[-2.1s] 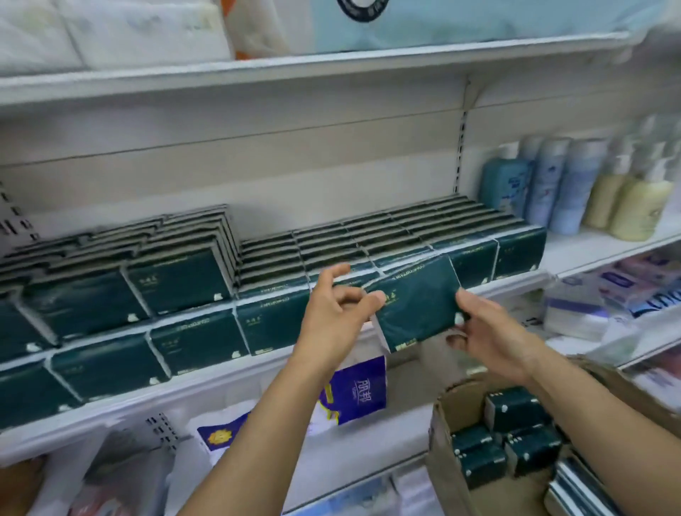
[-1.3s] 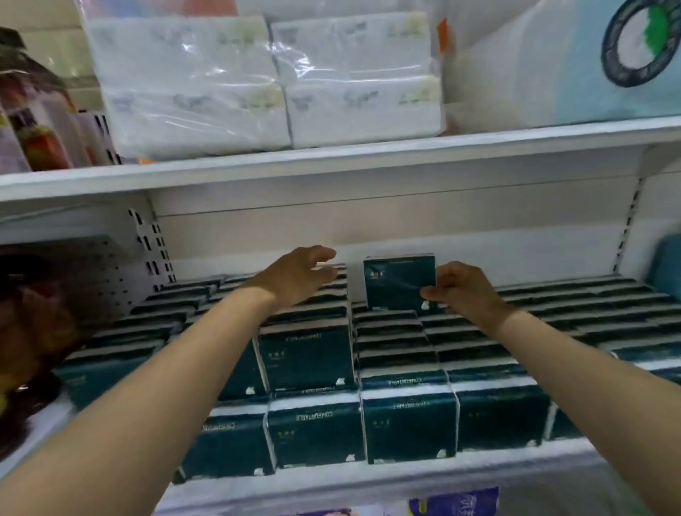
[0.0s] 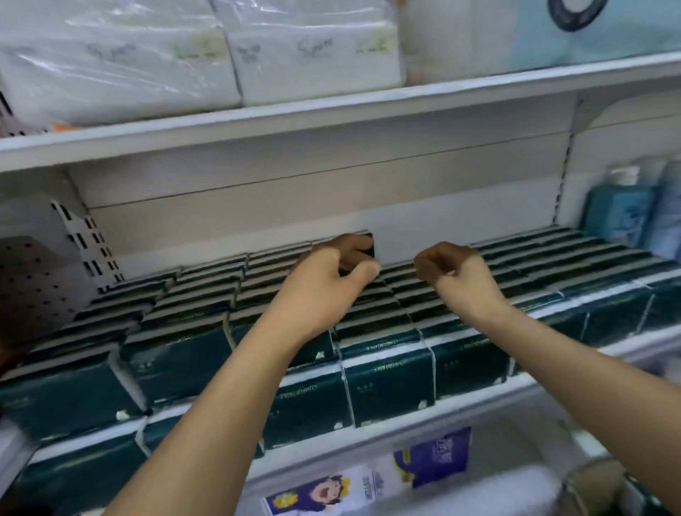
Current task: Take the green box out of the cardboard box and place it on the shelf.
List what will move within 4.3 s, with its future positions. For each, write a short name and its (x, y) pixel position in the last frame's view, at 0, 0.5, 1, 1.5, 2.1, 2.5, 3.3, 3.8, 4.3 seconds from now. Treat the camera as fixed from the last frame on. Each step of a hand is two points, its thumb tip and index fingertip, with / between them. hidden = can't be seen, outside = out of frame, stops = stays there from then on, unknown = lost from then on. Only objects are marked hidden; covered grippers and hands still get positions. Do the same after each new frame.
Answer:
green tissue pack: outside outside outside outside outside outside (536, 364) (390, 271) (351, 269)
left hand: (379, 257)/(380, 238) (605, 431)/(611, 415) outside outside outside outside (526, 378)/(474, 329) (341, 255)/(335, 221) (330, 260)/(338, 236)
right hand: (418, 263)/(414, 267) (608, 346)/(607, 366) outside outside outside outside (605, 374)/(574, 355) (419, 279)/(432, 280) (371, 273)/(384, 270)

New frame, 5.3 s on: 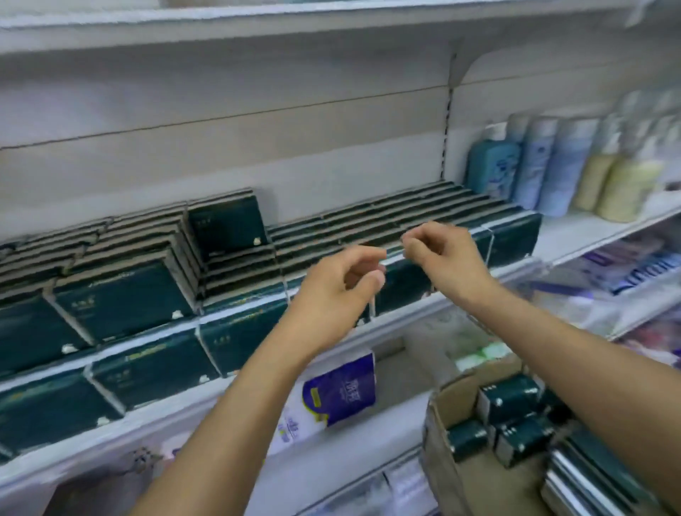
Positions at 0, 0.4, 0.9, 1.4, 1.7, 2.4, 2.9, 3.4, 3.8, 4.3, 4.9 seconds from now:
green tissue pack: (509, 399) (509, 399) (513, 404) (509, 418) (502, 421) (477, 355) (388, 263) (260, 219) (237, 234) stops
left hand: (380, 276)/(390, 253) (472, 417)/(461, 393) (469, 474)/(444, 409) (466, 471)/(447, 411) (469, 466)/(445, 413) (417, 380)/(418, 364) (315, 285)/(321, 266) (160, 213)/(172, 193) (193, 216)/(197, 197) (205, 209)/(209, 195) (385, 321)/(397, 307)
right hand: (406, 241)/(401, 247) (516, 349)/(516, 363) (528, 414)/(520, 389) (517, 420)/(506, 397) (501, 407)/(508, 407) (497, 363)/(490, 343) (410, 256)/(402, 263) (279, 227)/(285, 215) (257, 236)/(259, 226) (261, 224)/(277, 206) (423, 296)/(419, 288)

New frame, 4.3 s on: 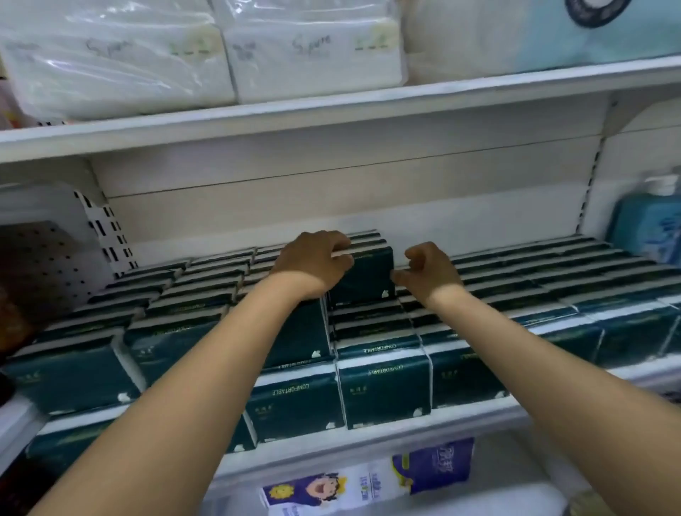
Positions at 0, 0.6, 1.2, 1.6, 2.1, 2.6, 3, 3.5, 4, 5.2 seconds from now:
green tissue pack: outside outside outside outside outside outside outside (639, 448) (445, 292) (360, 280)
left hand: (352, 253)/(352, 238) (561, 410)/(578, 397) outside/(574, 507) outside/(567, 507) outside/(558, 513) outside outside/(602, 512) (545, 445)/(551, 422) (373, 285)/(368, 258) (450, 286)/(445, 265)
right hand: (392, 270)/(407, 252) (604, 385)/(603, 376) outside outside outside outside outside (676, 454)/(638, 437) (470, 304)/(476, 298) (458, 288)/(458, 288)

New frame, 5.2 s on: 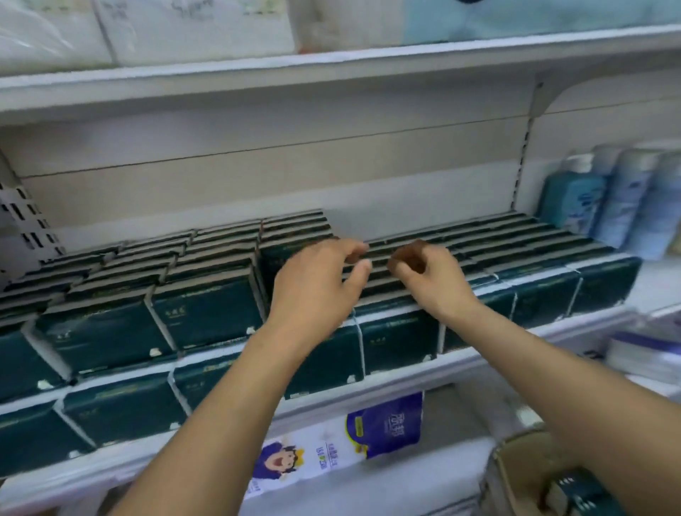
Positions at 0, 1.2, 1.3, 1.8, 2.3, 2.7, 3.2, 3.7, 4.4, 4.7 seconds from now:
green tissue pack: hidden outside outside outside (540, 432) (496, 424) (407, 375) (314, 272) (308, 275) (307, 276)
left hand: (370, 256)/(370, 238) outside/(502, 458) outside/(504, 457) (538, 501)/(503, 451) (534, 438)/(494, 417) (485, 395)/(461, 366) (419, 321)/(388, 284) (253, 299)/(242, 244) (244, 302)/(243, 243) (300, 295)/(287, 240)
right hand: (385, 260)/(390, 261) outside outside outside (589, 490)/(588, 441) (564, 356)/(547, 340) (431, 345)/(420, 333) (344, 286)/(345, 271) (330, 285)/(338, 276) (360, 277)/(367, 264)

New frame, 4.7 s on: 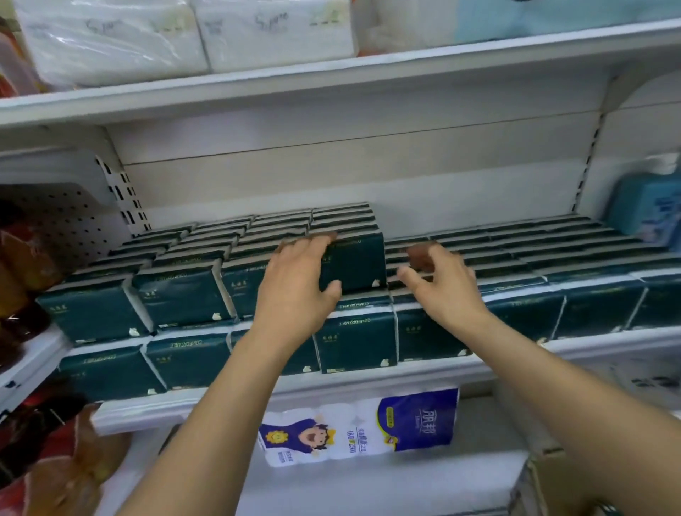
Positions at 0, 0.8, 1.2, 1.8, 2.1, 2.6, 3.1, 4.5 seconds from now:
green tissue pack: outside outside outside outside outside (639, 437) (521, 333) (351, 276)
left hand: (342, 277)/(333, 226) (597, 507)/(542, 437) outside/(540, 438) (578, 511)/(541, 435) (578, 483)/(546, 437) (556, 419)/(561, 406) (446, 316)/(456, 307) (337, 264)/(328, 236)
right hand: (399, 266)/(407, 255) (667, 513)/(663, 503) outside outside outside (646, 425)/(640, 420) (546, 346)/(522, 320) (377, 271)/(399, 254)

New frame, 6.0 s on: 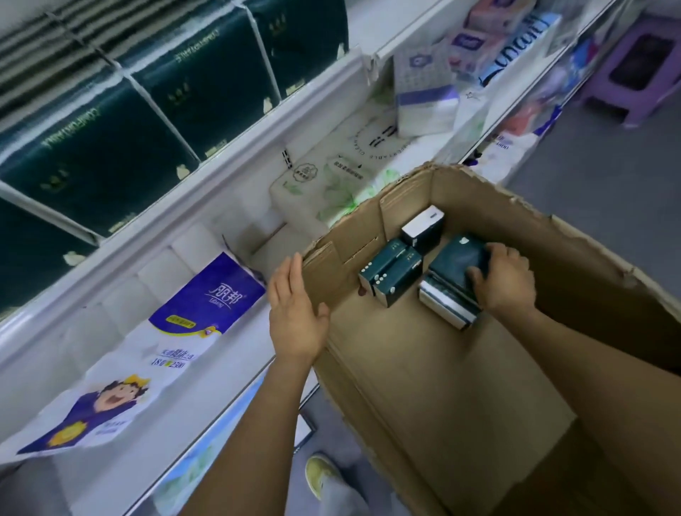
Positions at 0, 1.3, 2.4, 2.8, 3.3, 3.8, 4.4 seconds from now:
green tissue pack: (464, 266) (274, 183) outside outside outside outside outside
left hand: (321, 303)/(292, 253) (154, 233)/(152, 195) outside outside outside outside (281, 249)/(292, 233)
right hand: (471, 268)/(493, 247) (282, 157)/(286, 150) outside outside outside outside (402, 240)/(388, 231)

